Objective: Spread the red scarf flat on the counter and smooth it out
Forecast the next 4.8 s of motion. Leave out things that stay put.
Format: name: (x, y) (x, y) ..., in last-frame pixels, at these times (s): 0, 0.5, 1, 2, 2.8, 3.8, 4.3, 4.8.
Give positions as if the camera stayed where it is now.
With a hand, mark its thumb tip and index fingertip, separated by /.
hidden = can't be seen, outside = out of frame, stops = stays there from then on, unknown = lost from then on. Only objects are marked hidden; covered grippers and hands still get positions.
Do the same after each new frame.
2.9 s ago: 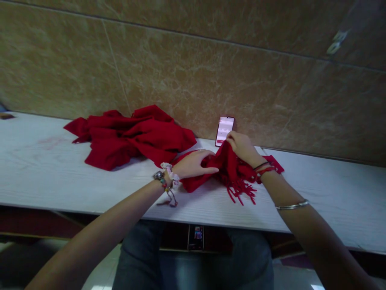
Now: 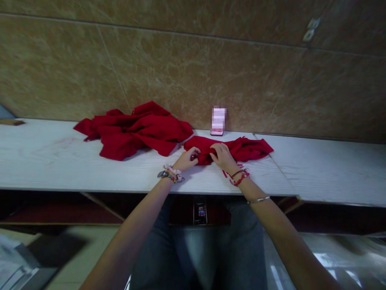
red fringed scarf: (228, 150) (222, 152) (224, 155) (223, 154) (219, 154) (221, 154) (218, 135) (214, 157)
left hand: (198, 160)/(201, 155) (197, 156)/(197, 155) (193, 154)/(198, 152) (195, 153)/(198, 152) (194, 150)/(193, 150) (197, 154)/(200, 153) (178, 121)/(180, 120) (209, 151)/(211, 147)
right hand: (211, 153)/(208, 149) (223, 145)/(219, 146) (203, 163)/(200, 154) (208, 155)/(205, 153) (210, 150)/(208, 143) (220, 143)/(218, 145) (234, 105)/(233, 107) (218, 148)/(218, 144)

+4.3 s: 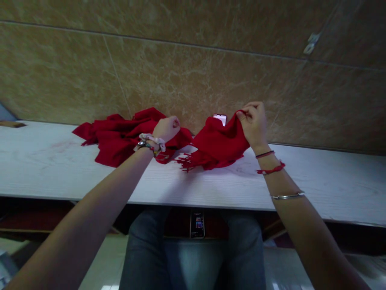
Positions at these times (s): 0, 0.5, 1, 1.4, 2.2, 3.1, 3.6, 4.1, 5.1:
red fringed scarf: (218, 143) (214, 166) (210, 164) (211, 163) (228, 153) (223, 159) (222, 161) (219, 158) (220, 163)
left hand: (178, 129)/(180, 127) (208, 160)/(211, 156) (197, 159)/(198, 158) (195, 160)/(196, 158) (181, 152)/(183, 150) (197, 150)/(196, 148) (175, 125)/(176, 122) (188, 151)/(196, 143) (207, 173)/(204, 169)
right hand: (235, 114)/(234, 116) (218, 157)/(218, 152) (219, 155)/(219, 152) (214, 147)/(218, 136) (264, 142)/(267, 140) (217, 163)/(212, 162) (226, 161)/(220, 159) (220, 160)/(216, 157) (223, 160)/(221, 157)

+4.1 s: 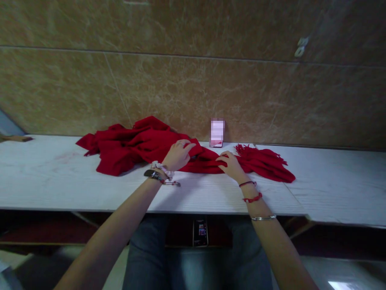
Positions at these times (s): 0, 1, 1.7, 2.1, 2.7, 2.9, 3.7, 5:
red fringed scarf: (218, 163) (220, 167) (221, 167) (225, 163) (225, 167) (227, 163) (224, 166) (222, 167)
left hand: (187, 157)/(194, 148) (206, 178)/(204, 174) (206, 175)/(204, 174) (198, 164)/(195, 167) (200, 170)/(202, 167) (199, 165)/(198, 164) (196, 164)/(195, 158) (196, 164)/(196, 164)
right hand: (220, 165)/(215, 161) (223, 165)/(221, 162) (225, 160)/(225, 162) (256, 151)/(254, 151) (230, 157)/(229, 157) (249, 151)/(248, 152) (228, 156)/(227, 155) (223, 160)/(223, 163)

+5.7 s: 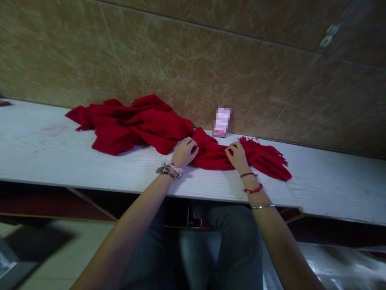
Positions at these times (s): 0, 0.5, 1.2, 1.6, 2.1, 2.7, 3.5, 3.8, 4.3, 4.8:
left hand: (197, 148)/(197, 148) (200, 149)/(198, 147) (191, 144)/(190, 148) (183, 137)/(182, 140) (197, 146)/(193, 140) (193, 147)/(195, 141) (191, 146)/(193, 141) stops
right hand: (227, 149)/(225, 151) (213, 147)/(213, 147) (227, 131)/(225, 131) (227, 136)/(227, 131) (214, 139)/(214, 138) (214, 141)/(214, 141) (216, 140)/(216, 139) (224, 140)/(224, 139) stops

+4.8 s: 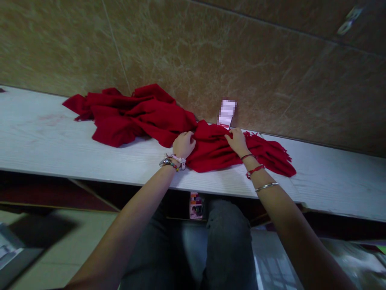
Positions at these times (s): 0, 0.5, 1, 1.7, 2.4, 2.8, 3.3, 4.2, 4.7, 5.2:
left hand: (192, 140)/(193, 136) (192, 140)/(194, 136) (192, 140)/(194, 136) (190, 140)/(191, 135) (189, 139)/(189, 136) (187, 143)/(191, 137) (197, 139)/(200, 135) (186, 130)/(188, 136) (193, 143)/(196, 137) (188, 139)/(190, 139)
right hand: (226, 136)/(226, 135) (226, 136)/(225, 136) (225, 136)/(225, 135) (227, 134)/(227, 134) (231, 131)/(232, 131) (237, 128)/(236, 126) (219, 132)/(218, 132) (230, 130)/(228, 128) (224, 133)/(223, 138) (235, 139)/(232, 139)

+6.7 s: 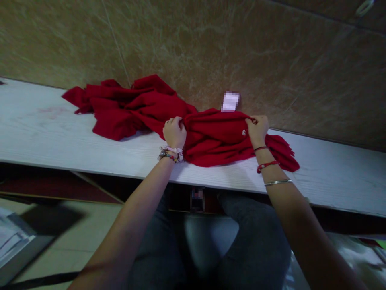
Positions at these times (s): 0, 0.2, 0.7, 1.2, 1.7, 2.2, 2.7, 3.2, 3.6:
red fringed scarf: (227, 139) (227, 145) (226, 146) (226, 145) (225, 143) (226, 142) (226, 147) stops
left hand: (183, 124)/(186, 122) (190, 123)/(191, 126) (197, 132)/(197, 129) (197, 127)/(197, 127) (193, 127)/(193, 129) (190, 127)/(192, 127) (197, 136)/(197, 134) (192, 132)/(193, 131) (195, 133)/(195, 128)
right hand: (244, 122)/(242, 121) (235, 132)/(235, 131) (227, 133)/(225, 132) (225, 130)/(225, 128) (226, 121)/(227, 118) (229, 119)/(225, 119) (223, 136)/(221, 133) (224, 133)/(225, 131) (239, 134)/(237, 126)

